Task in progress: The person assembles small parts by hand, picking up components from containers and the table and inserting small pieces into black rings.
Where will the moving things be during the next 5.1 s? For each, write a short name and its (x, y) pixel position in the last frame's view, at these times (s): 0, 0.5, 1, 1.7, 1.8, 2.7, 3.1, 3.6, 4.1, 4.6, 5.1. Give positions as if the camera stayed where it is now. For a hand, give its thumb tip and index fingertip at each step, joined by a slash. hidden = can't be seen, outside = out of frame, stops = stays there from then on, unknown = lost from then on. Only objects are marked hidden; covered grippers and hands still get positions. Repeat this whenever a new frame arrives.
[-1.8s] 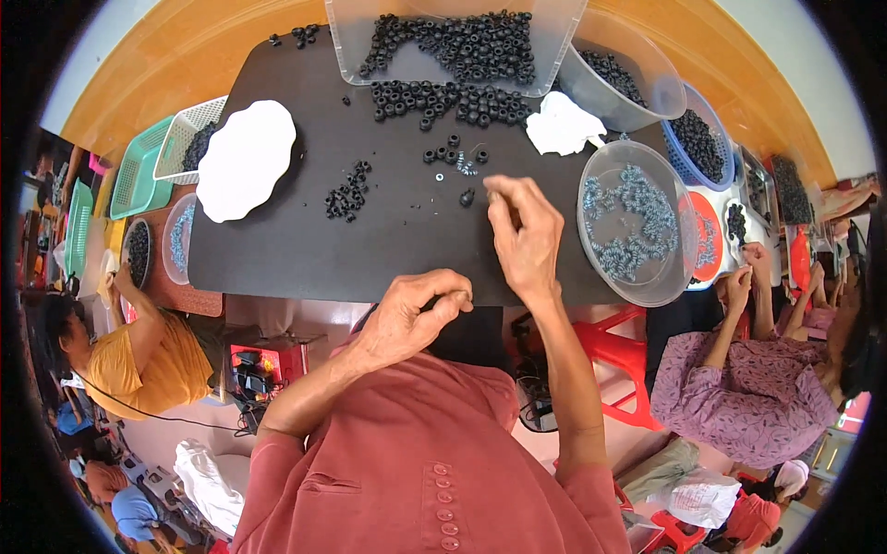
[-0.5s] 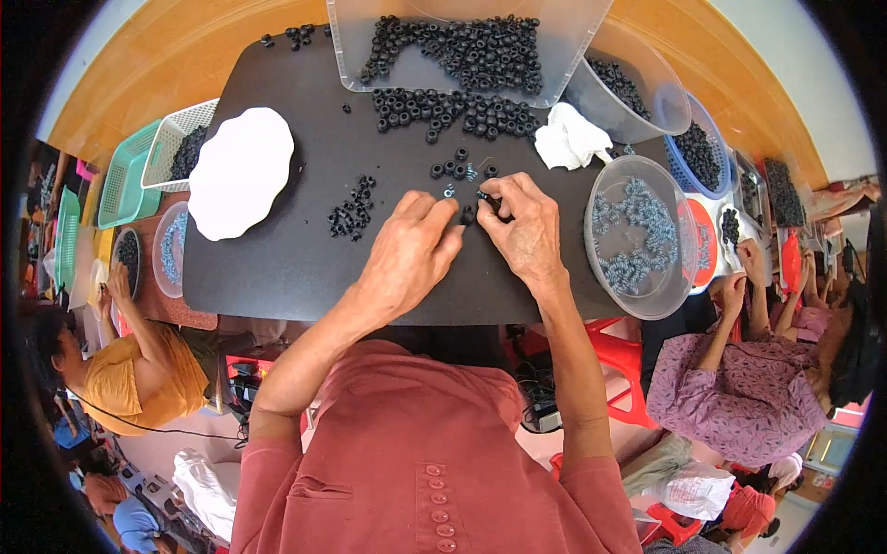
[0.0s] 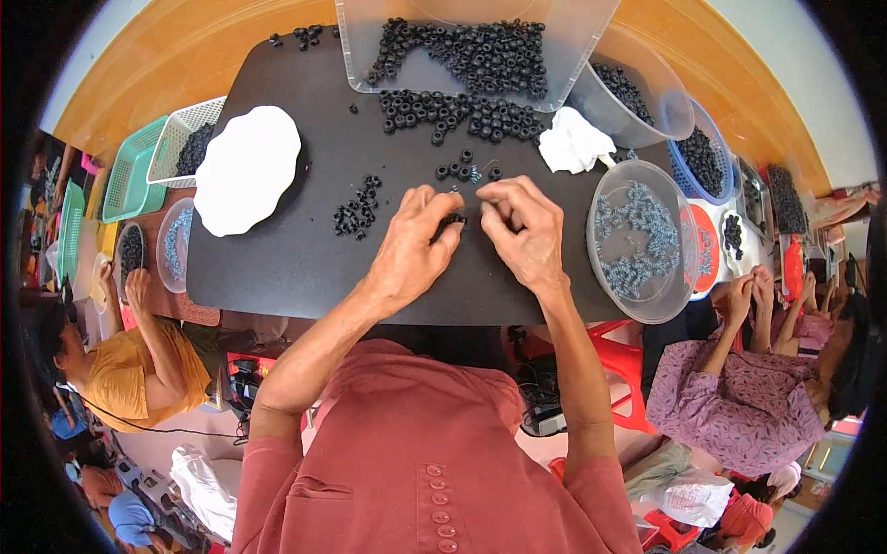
black plastic ring: (455, 219) (450, 229) (453, 235) (372, 145) (372, 145) (355, 112) (362, 125) (371, 122) (351, 129) (343, 214) (381, 215)
small blue metal insert: hidden hidden hidden hidden hidden (369, 153) (369, 153) (369, 153) (374, 161) (378, 170) (381, 211)
left hand: (454, 229)/(457, 203) (449, 243)/(448, 222) (449, 247)/(450, 223) (443, 268)/(446, 253) (437, 271)/(444, 254) (339, 116)/(351, 104) (346, 127)/(354, 115) (362, 129)/(369, 115) (336, 125)/(349, 121) (329, 218)/(339, 204) (369, 222)/(375, 203)
right hand: (490, 209)/(486, 194) (466, 239)/(460, 222) (467, 240)/(462, 225) (611, 102)/(603, 94) (548, 136)/(538, 127) (467, 216)/(464, 208) (453, 220)/(447, 209) (398, 149)/(391, 139) (388, 149)/(387, 139) (397, 168)/(388, 160) (397, 211)/(395, 202)

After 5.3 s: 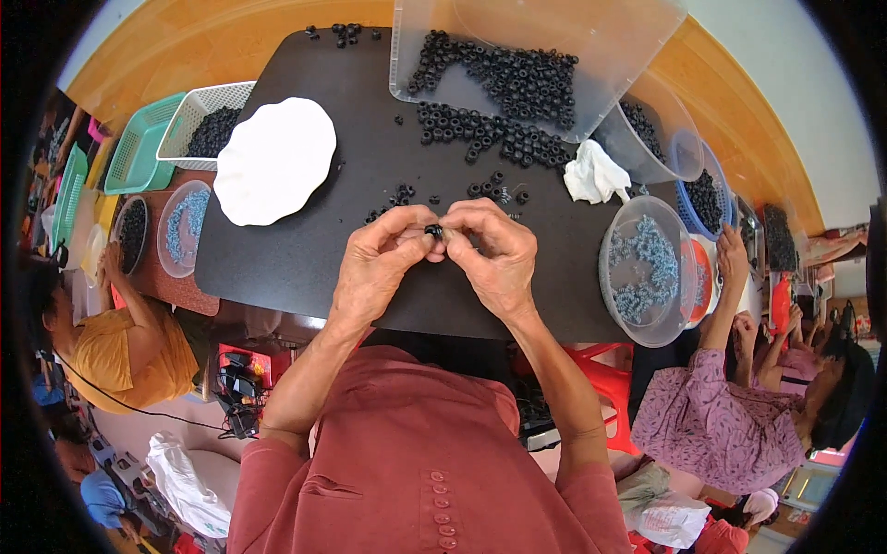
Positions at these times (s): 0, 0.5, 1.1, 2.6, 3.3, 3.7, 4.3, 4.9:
black plastic ring: (434, 230) (451, 236) (446, 245) (448, 260) (459, 259) (460, 257) (471, 259) (472, 259)
left hand: (425, 239)/(436, 219) (442, 245)/(451, 226) (440, 249)/(445, 233) (443, 267)/(446, 246) (454, 271)/(457, 251) (449, 261)/(457, 244) (461, 258)/(476, 247) (463, 254)/(477, 242)
right hand: (443, 237)/(443, 227) (462, 242)/(464, 230) (453, 255)/(456, 241) (463, 263)/(457, 253) (470, 265)/(469, 249) (466, 277)/(468, 248) (472, 270)/(476, 243) (474, 267)/(478, 244)

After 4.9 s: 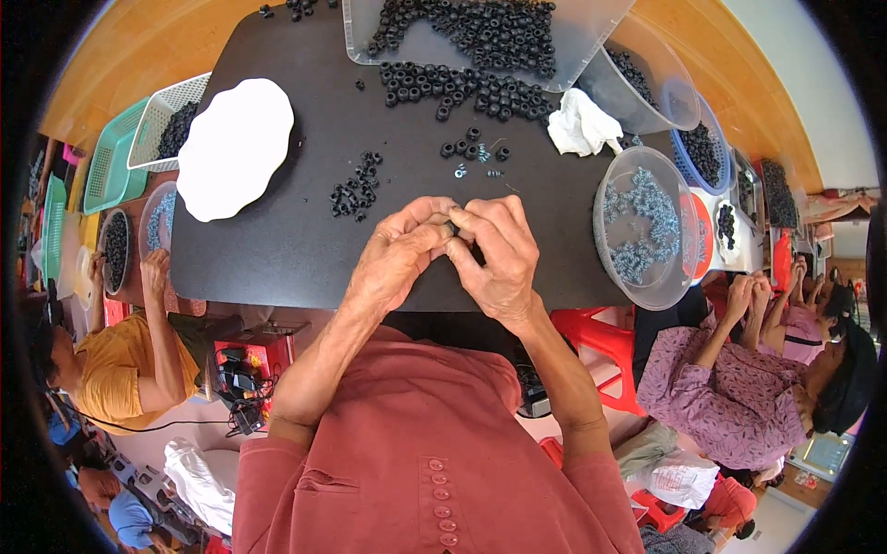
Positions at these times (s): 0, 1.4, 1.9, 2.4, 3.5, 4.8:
black plastic ring: (452, 227) (507, 192) hidden hidden hidden hidden
black plastic ring: (473, 134) (473, 134) (473, 134) (473, 134) (478, 143) (449, 233)
left hand: (441, 223)/(455, 208) (425, 234)/(435, 213) (444, 242)/(452, 224) stops
right hand: (454, 235)/(455, 211) (500, 201)/(509, 177) (562, 101)/(563, 81) (502, 162)/(499, 152) (482, 156)/(476, 140) (526, 196)/(524, 182)

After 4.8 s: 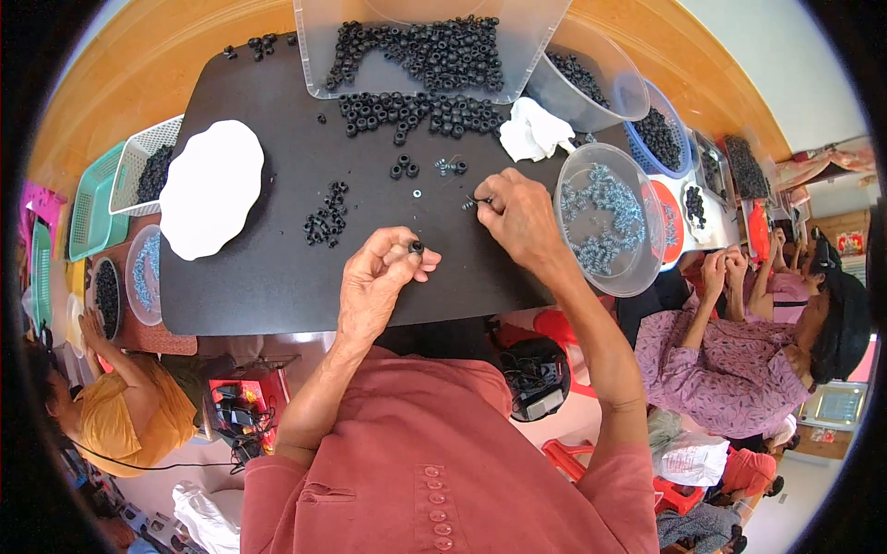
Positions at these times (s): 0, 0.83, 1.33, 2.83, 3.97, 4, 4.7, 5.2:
black plastic ring: (416, 248) (416, 244) (418, 245) (419, 247) (413, 253) (413, 252) (394, 262) (384, 253)
small blue metal insert: (471, 204) (422, 242) (425, 243) hidden hidden hidden hidden hidden
small black cap: hidden hidden hidden hidden hidden hidden (344, 189) (381, 197)
left hand: (412, 254)/(417, 241) (416, 254)/(419, 240) (417, 257)/(420, 240) (419, 256)/(422, 240) (413, 265)/(416, 251) (413, 264)/(416, 251) (399, 277)/(403, 259) (385, 264)/(389, 248)
right hand: (487, 204)/(483, 192) (429, 247)/(423, 232) (433, 249)/(429, 236) (433, 246)/(428, 234) (428, 161)/(427, 146) (422, 160)/(420, 146) (354, 194)/(345, 179) (389, 203)/(381, 194)

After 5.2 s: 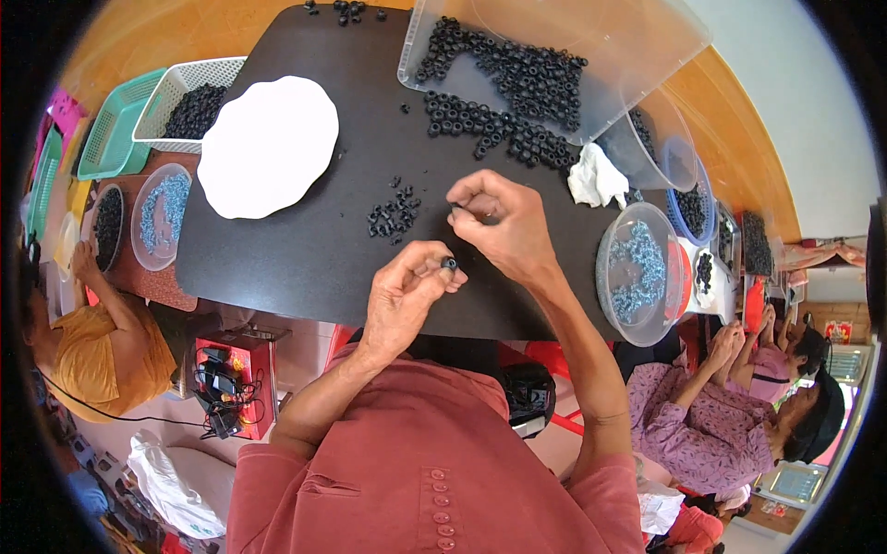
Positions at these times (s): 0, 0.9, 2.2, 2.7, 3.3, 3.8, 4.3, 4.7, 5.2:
black plastic ring: (449, 263) (469, 272) (469, 267) (474, 260) (680, 147) hidden hidden hidden hidden
small black cap: (455, 206) (478, 273) hidden hidden hidden hidden hidden hidden hidden
left hand: (443, 273)/(451, 258) (461, 283)/(467, 268) (459, 269)/(472, 260) (460, 260)/(472, 255) (448, 279)/(456, 277) (455, 292)/(462, 284) (454, 300)/(461, 290) (449, 287)/(458, 283) (444, 271)/(453, 268)
right hand: (461, 214)/(456, 203) (483, 278)/(480, 265) (466, 281)/(475, 253) (470, 269)/(483, 241) (669, 152)/(682, 144) (416, 175)/(403, 167) (451, 218)/(449, 211) (501, 229)/(504, 217) (471, 211)/(464, 191)

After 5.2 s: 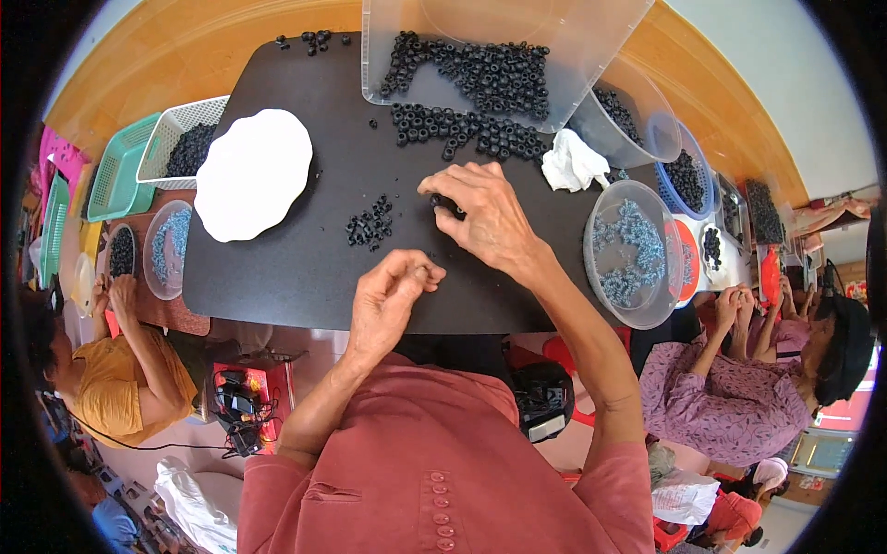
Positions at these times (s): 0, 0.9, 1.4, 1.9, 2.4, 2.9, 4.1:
black plastic ring: (438, 201) (438, 258) (448, 275) (436, 262) (440, 264) stops
small blue metal insert: (500, 207) (500, 207) (500, 207) (499, 213) (444, 261) hidden (444, 264)
left hand: (422, 271)/(432, 267) (425, 261)/(443, 251) (436, 278)/(451, 270) (431, 266)/(441, 257) (438, 270)/(445, 256) (438, 273)/(444, 261) (438, 272)/(444, 266)
right hand: (444, 210)/(432, 192) (452, 272)/(449, 249) (467, 277)/(460, 260) (501, 218)/(496, 205) (454, 265)/(448, 252) (453, 273)/(446, 258) (478, 243)/(478, 233)

